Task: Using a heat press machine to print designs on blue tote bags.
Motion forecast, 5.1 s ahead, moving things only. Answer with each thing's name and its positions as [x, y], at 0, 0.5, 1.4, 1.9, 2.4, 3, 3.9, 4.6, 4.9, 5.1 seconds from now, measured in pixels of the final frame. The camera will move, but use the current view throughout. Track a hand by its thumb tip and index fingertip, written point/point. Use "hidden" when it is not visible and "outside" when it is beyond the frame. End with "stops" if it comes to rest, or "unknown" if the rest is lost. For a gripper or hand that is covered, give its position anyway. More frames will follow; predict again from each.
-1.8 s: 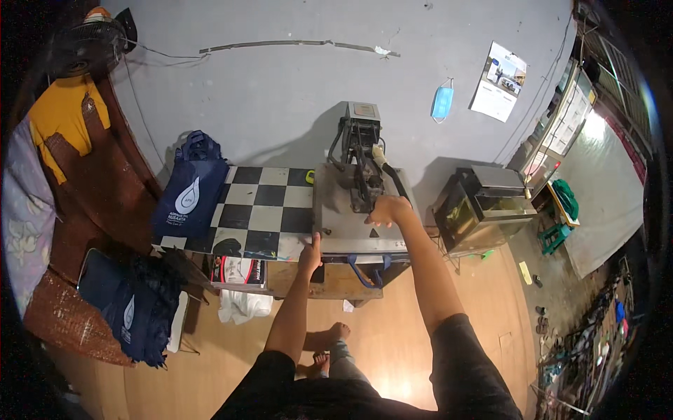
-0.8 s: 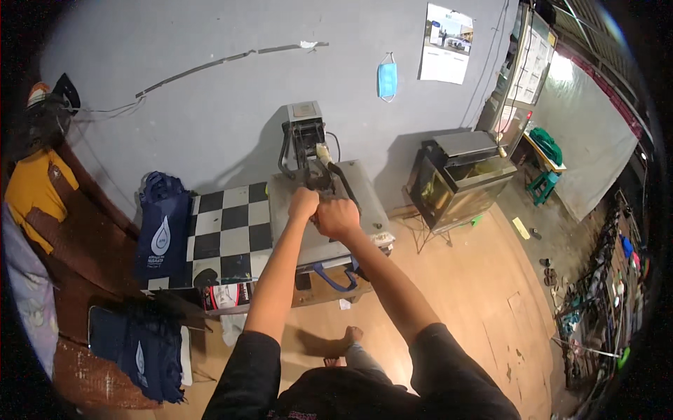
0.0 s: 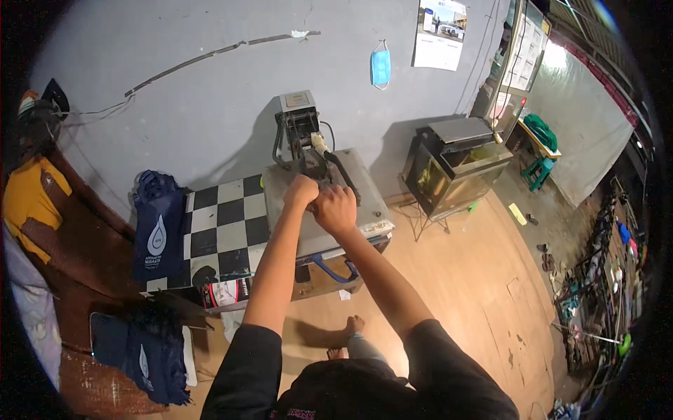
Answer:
heat press with lever handle: [322, 186] [322, 186] [322, 186] [321, 184] [320, 184] [321, 188] [311, 159] [307, 132] stops
left hand: [311, 186]/[308, 194] [313, 185]/[311, 193] [311, 183]/[308, 187] [312, 183]/[311, 191] [312, 180]/[310, 185] [340, 248]/[324, 219] [334, 221]/[319, 183] [339, 171]/[348, 136] [346, 166]/[349, 136] [325, 204]/[326, 191]
right hand: [314, 207]/[322, 203] [376, 222]/[393, 206] [331, 216]/[323, 196] [316, 199]/[322, 195] [323, 211]/[325, 207] [320, 210]/[326, 208] [295, 46]/[295, 48] [285, 15]/[282, 5] [295, 23]/[286, 1] [313, 40]/[311, 26]

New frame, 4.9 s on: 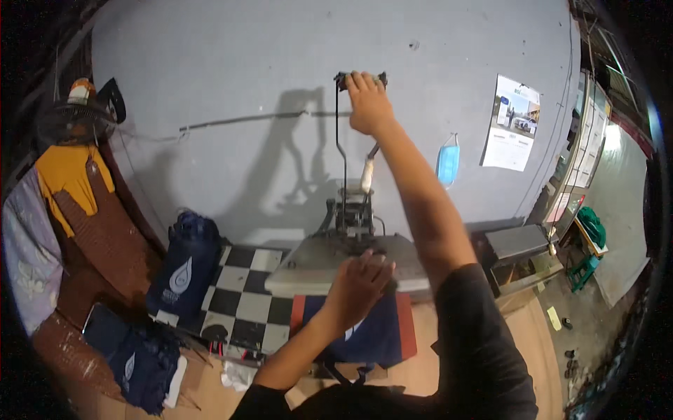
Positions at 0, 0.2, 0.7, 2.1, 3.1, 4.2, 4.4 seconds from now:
navy tote bag with white logo: [366, 334] [366, 334] [346, 320] outside [179, 388] [190, 278] [192, 282]
left hand: [383, 297]/[394, 266] [348, 332]/[352, 322] [309, 346]/[282, 334] outside [162, 396]/[164, 395] [163, 283]/[161, 280] [168, 286]/[166, 283]
right hand: [360, 107]/[353, 76] [376, 142]/[376, 122] [372, 380]/[376, 374] outside [192, 365]/[195, 359] [216, 284]/[228, 279] [217, 297]/[225, 291]

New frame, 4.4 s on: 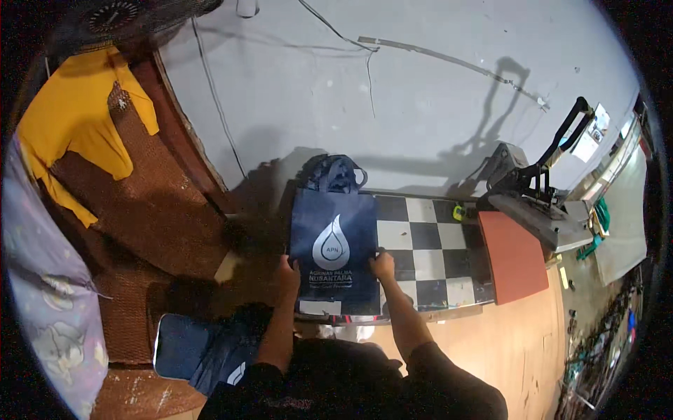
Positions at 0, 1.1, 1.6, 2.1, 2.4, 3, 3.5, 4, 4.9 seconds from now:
navy tote bag with white logo: [233, 367] [233, 367] [233, 367] [233, 367] [233, 367] [245, 381] [238, 390] [247, 403] [371, 355]
left hand: [297, 261]/[289, 257] [289, 260]/[281, 255] [307, 347]/[304, 345] [263, 408]/[264, 409] [260, 414]/[255, 414] [256, 412]/[254, 411] [237, 408]/[245, 412] [235, 414]/[229, 416] [383, 399]/[385, 394]
right hand: [370, 260]/[377, 251] [355, 281]/[372, 255] [339, 323]/[339, 322] [289, 378]/[287, 374] [283, 396]/[281, 393] [280, 402]/[276, 397] [252, 416]/[249, 406] [238, 389]/[241, 382] [438, 372]/[438, 382]

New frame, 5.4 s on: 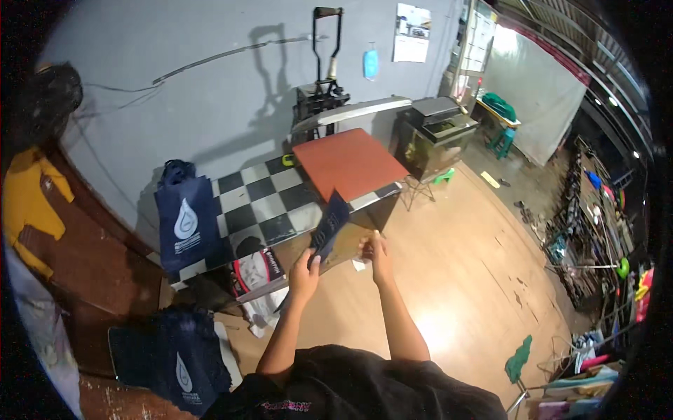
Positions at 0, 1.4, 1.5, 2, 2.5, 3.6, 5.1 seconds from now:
navy tote bag with white logo: [329, 226] [352, 182] [351, 185] [346, 186] [347, 175] stops
left hand: [320, 257]/[316, 252] [321, 172]/[304, 174] [323, 180]/[304, 182] [324, 198]/[313, 199] [327, 187]/[320, 185] [324, 190]/[320, 186] [330, 186]/[326, 182]
right hand: [371, 236]/[365, 245] [378, 156]/[380, 158] [380, 157]/[381, 164] [378, 173]/[380, 170] [372, 161]/[376, 160] [376, 167]/[375, 162] [383, 167]/[383, 161]

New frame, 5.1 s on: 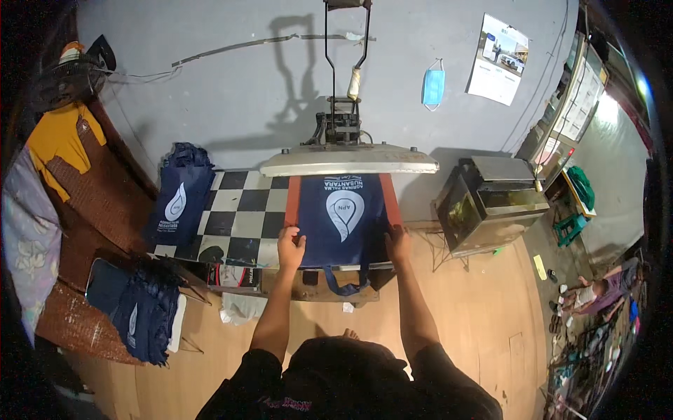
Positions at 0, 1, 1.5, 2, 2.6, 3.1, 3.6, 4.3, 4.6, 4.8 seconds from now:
heat press with lever handle: [346, 143] [343, 137] [344, 142] [346, 159] [344, 189] [345, 194] [344, 196] stops
navy tote bag with white logo: [343, 218] [343, 272] stops
left hand: [303, 236]/[298, 230] [370, 174]/[355, 153] [372, 183]/[352, 161] [363, 225]/[351, 203] [317, 125]/[325, 138] [334, 159]/[339, 165] [288, 212]/[273, 215] [291, 233]/[287, 236] [295, 220]/[286, 218] [328, 179]/[319, 180]
right hand: [388, 233]/[393, 225] [351, 21]/outside [341, 14]/[343, 12] [343, 47]/[345, 46] [339, 145]/[345, 134] [335, 190]/[345, 182] [340, 216]/[342, 212] [340, 230]/[343, 226] [342, 232]/[345, 228] [339, 239]/[349, 234]

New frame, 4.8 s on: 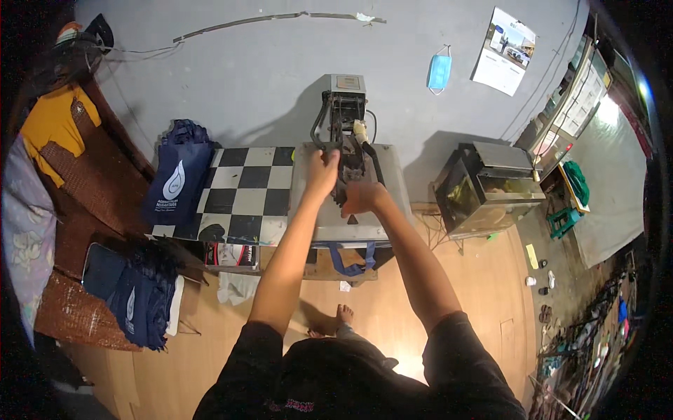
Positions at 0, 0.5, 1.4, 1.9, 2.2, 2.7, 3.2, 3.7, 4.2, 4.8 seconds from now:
left hand: [337, 156]/[326, 157] [342, 171]/[335, 168] [347, 172]/[338, 168] [350, 171]/[341, 170] [351, 172]/[340, 169] [342, 165]/[337, 166] [345, 161]/[337, 163] [303, 208]/[291, 217] stops
right hand: [347, 215]/[357, 210] [348, 211]/[353, 203] [343, 211]/[343, 202] [350, 192]/[350, 194] [352, 187]/[353, 191] [350, 191]/[350, 178] [350, 215]/[354, 199] [351, 207]/[356, 201] stops

